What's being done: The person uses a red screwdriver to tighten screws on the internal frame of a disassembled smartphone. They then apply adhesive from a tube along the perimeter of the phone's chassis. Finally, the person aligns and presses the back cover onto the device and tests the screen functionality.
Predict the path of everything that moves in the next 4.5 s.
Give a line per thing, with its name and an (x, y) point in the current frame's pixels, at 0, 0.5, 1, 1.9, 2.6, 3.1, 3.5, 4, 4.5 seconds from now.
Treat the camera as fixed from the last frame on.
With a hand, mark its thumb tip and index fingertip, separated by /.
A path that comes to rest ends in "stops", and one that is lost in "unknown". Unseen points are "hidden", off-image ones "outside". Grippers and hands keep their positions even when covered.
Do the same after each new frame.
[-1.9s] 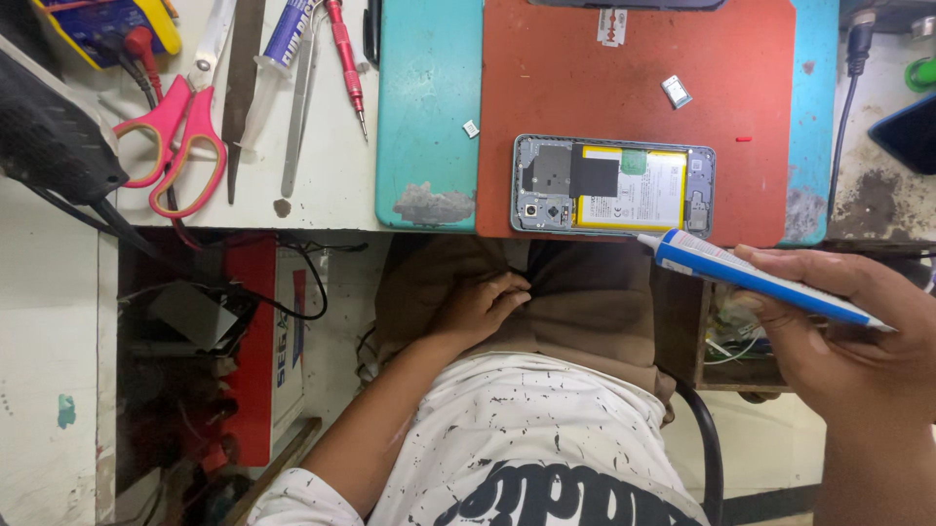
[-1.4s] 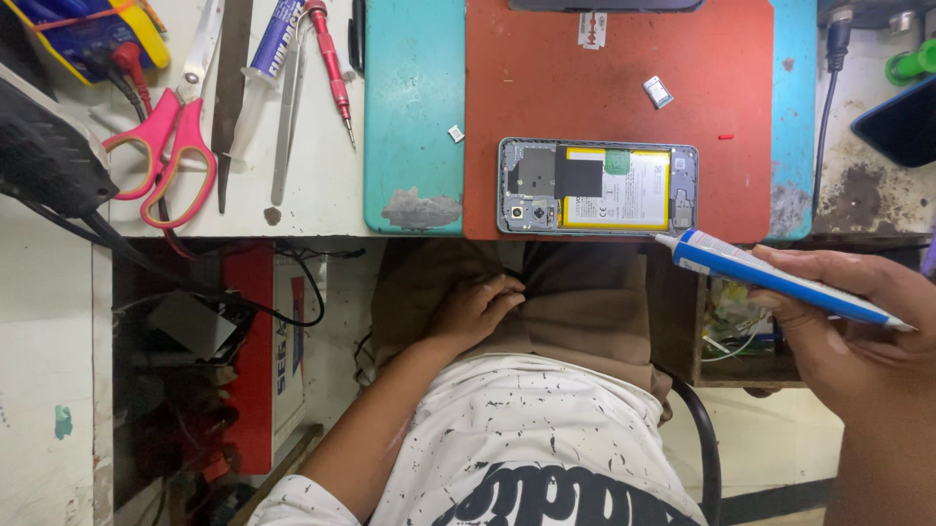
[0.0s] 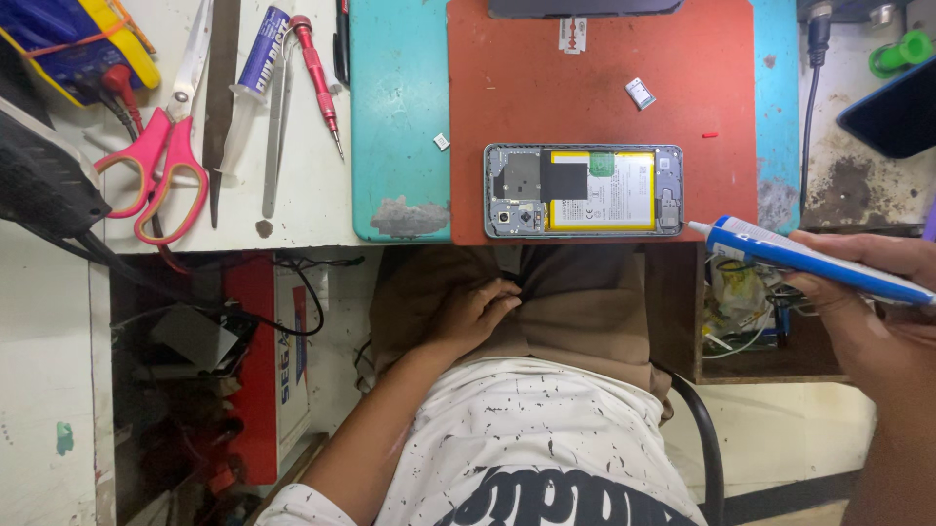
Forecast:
blue T-7000 glue tube: (816, 263) (815, 245) (810, 221) (805, 188) (699, 201) (605, 214) (614, 220) (637, 194) (629, 227)
right hand: (788, 261)/(797, 244) (784, 242)/(795, 219) (782, 216)/(797, 203) (770, 184)/(790, 163) (669, 200)/(710, 182) (581, 218)/(608, 195) (589, 223)/(619, 200) (612, 202)/(642, 179) (607, 235)/(636, 210)

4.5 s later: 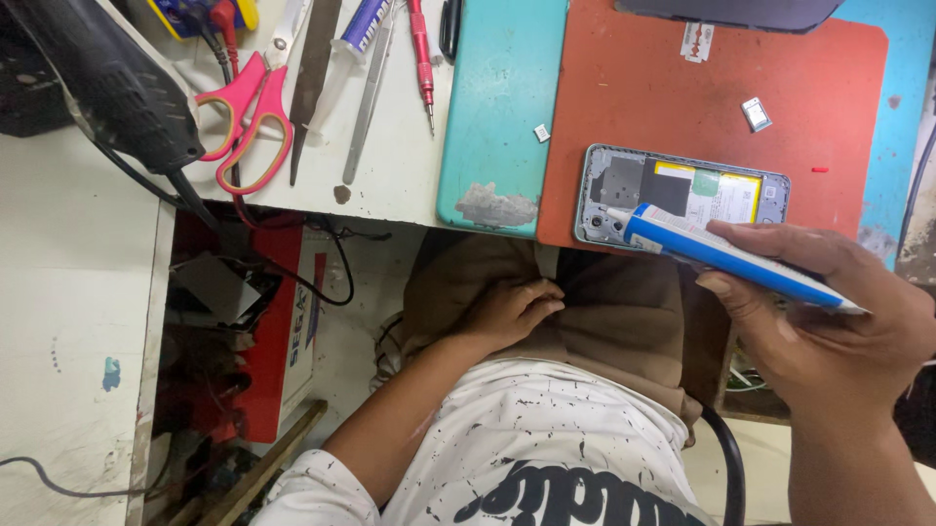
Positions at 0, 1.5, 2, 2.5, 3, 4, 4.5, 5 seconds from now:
blue T-7000 glue tube: (736, 259) (765, 266) (770, 272) (768, 289) (750, 288) (734, 269) (712, 280) (710, 262)
right hand: (709, 263)/(747, 242) (740, 270)/(767, 247) (741, 275)/(770, 264) (738, 290)/(767, 278) (722, 294)/(754, 279) (708, 277)/(743, 264) (688, 279)/(721, 258) (686, 258)/(717, 244)

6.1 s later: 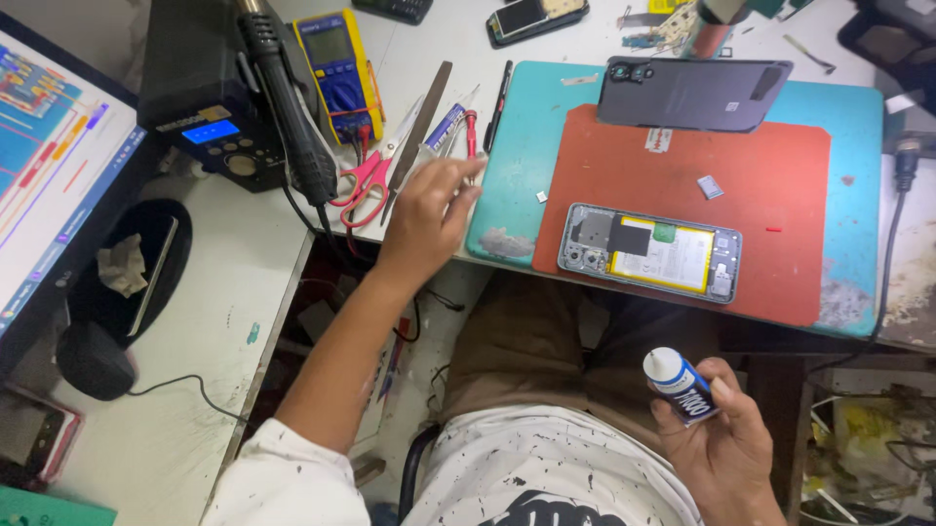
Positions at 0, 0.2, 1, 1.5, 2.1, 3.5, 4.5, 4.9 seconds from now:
blue T-7000 glue tube: (684, 389) (682, 388) (690, 393) (682, 402) (676, 402) (674, 400) (648, 401) (403, 159)
small white glue cap: hidden hidden (627, 343) (640, 364) (637, 368) (625, 363) (597, 395) (360, 197)
left hand: (476, 189)/(479, 163) (475, 161)/(482, 133) (643, 347)/(645, 337) (662, 374)/(660, 362) (662, 378)/(660, 366) (650, 376)/(643, 361) (641, 430)/(642, 386) (399, 177)/(365, 169)
right hand: (721, 388)/(706, 373) (724, 383)/(706, 370) (732, 388)/(715, 378) (731, 399)/(713, 389) (729, 399)/(711, 391) (732, 405)/(716, 394) (702, 410)/(664, 369) (677, 412)/(637, 378)

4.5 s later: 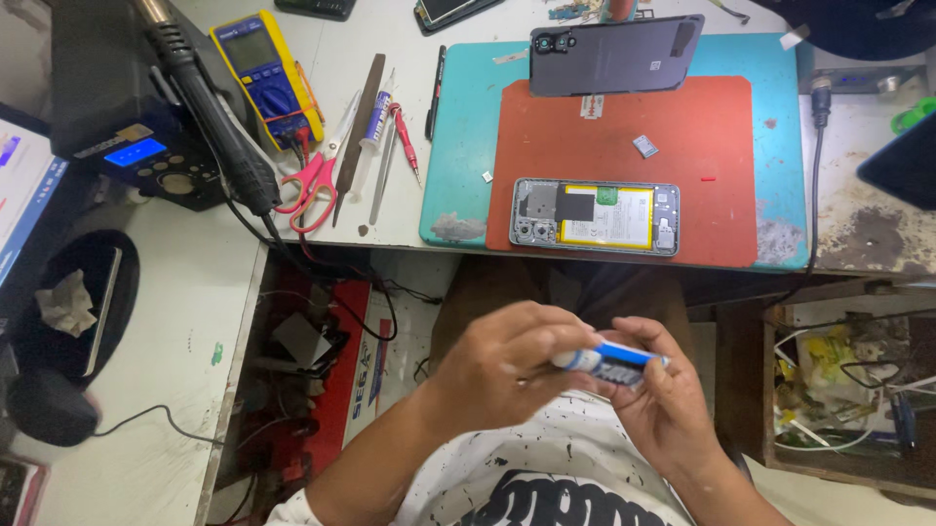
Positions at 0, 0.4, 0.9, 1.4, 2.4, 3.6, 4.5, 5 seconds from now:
blue T-7000 glue tube: (611, 361) (356, 150) (397, 175) stops
small white glue cap: (562, 359) (318, 191) (353, 208) (388, 225) stops
light blue phone back cover: (614, 57) (614, 57) (613, 74) (550, 233) (613, 215) (560, 208) stops
left hand: (594, 381)/(589, 337) (351, 168)/(317, 162) (553, 95)/(544, 43) (497, 238)/(479, 247) (483, 256)/(470, 229) (493, 253)/(504, 235) (503, 249)/(506, 240) (507, 253)/(517, 230)
right hand: (658, 360)/(622, 327) (635, 366)/(598, 340) (602, 384)/(595, 357) (664, 370)/(704, 326) (613, 278)/(611, 219) (571, 264)/(555, 213) (535, 244)/(521, 192) (547, 253)/(535, 199)

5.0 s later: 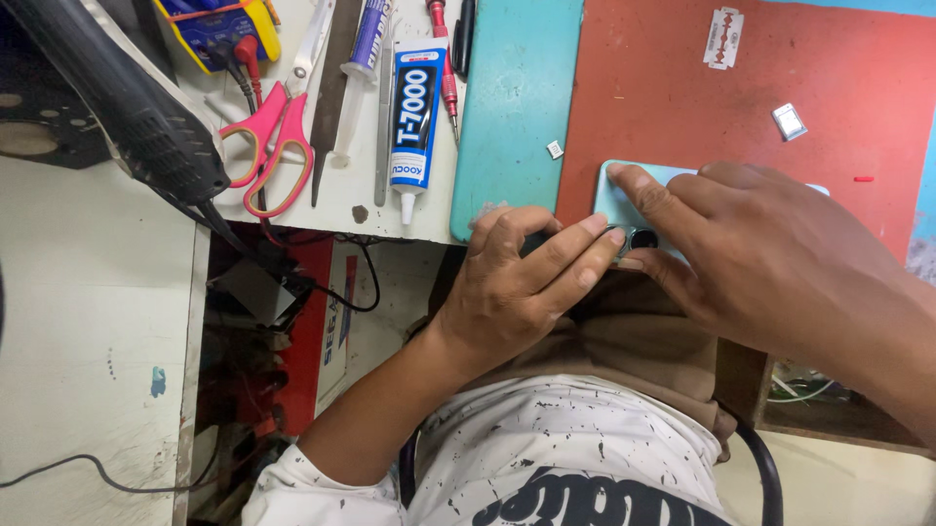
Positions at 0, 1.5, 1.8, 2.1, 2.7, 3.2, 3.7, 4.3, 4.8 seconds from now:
light blue phone back cover: (695, 213) (689, 224) (681, 226) (680, 229) (685, 226) (686, 236) (684, 238) (691, 232) (702, 228)
smartphone body: (695, 216) (693, 228) (685, 229) (685, 233) (691, 230) (694, 238) (691, 239) (697, 236) (704, 232)
left hand: (589, 264)/(615, 239) (614, 253)/(639, 222) (614, 250)/(650, 215) (620, 248)/(665, 210) (646, 269)/(719, 248) (641, 292)/(688, 281) (644, 288)/(691, 285) (609, 327)/(657, 234) (608, 315)/(704, 184)
right hand: (641, 261)/(630, 174) (772, 276)/(781, 206) (779, 295)/(792, 215) (764, 302)/(786, 218) (787, 293)/(787, 270) (790, 308)/(774, 286) (771, 331)/(737, 289) (761, 328)/(703, 270) (731, 315)/(669, 262)

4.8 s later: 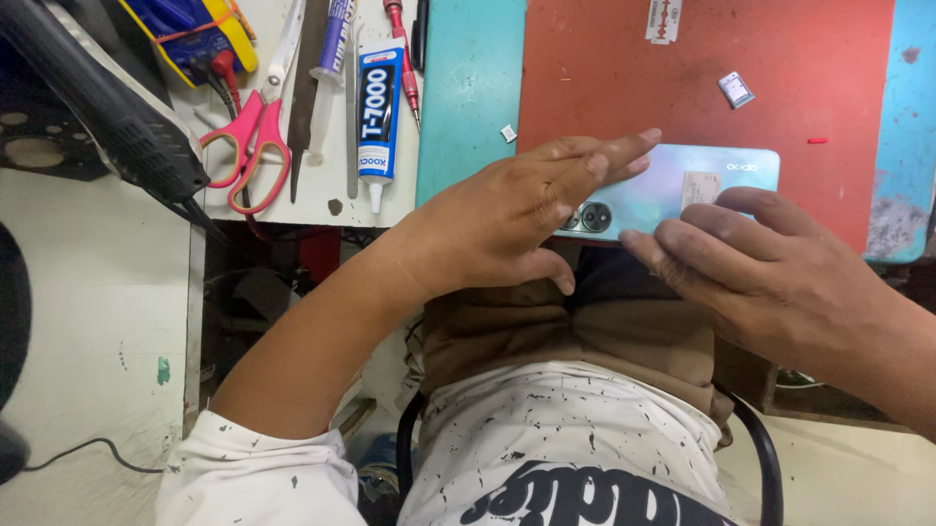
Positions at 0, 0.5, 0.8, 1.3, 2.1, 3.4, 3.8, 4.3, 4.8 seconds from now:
light blue phone back cover: (665, 194) (669, 188) (663, 186) (661, 191) (665, 191) (679, 208) (695, 227) (795, 226) hidden
smartphone body: (665, 197) (669, 191) (664, 188) (661, 194) (664, 194) (678, 212) (694, 231) (790, 235) (805, 296)
left hand: (577, 288)/(658, 146) (574, 282)/(646, 153) (569, 283)/(642, 155) (577, 267)/(639, 161) (633, 259)/(672, 203) (652, 275)/(720, 213) (621, 290)/(702, 204) (698, 234)/(706, 208) (881, 225)/(850, 176)
right hand: (705, 284)/(635, 232) (692, 275)/(626, 232) (670, 279)/(608, 232) (634, 297)/(575, 237) (795, 261)/(825, 207) (785, 259)/(825, 147) (756, 373)/(749, 344) (729, 363)/(721, 347) (823, 373)/outside

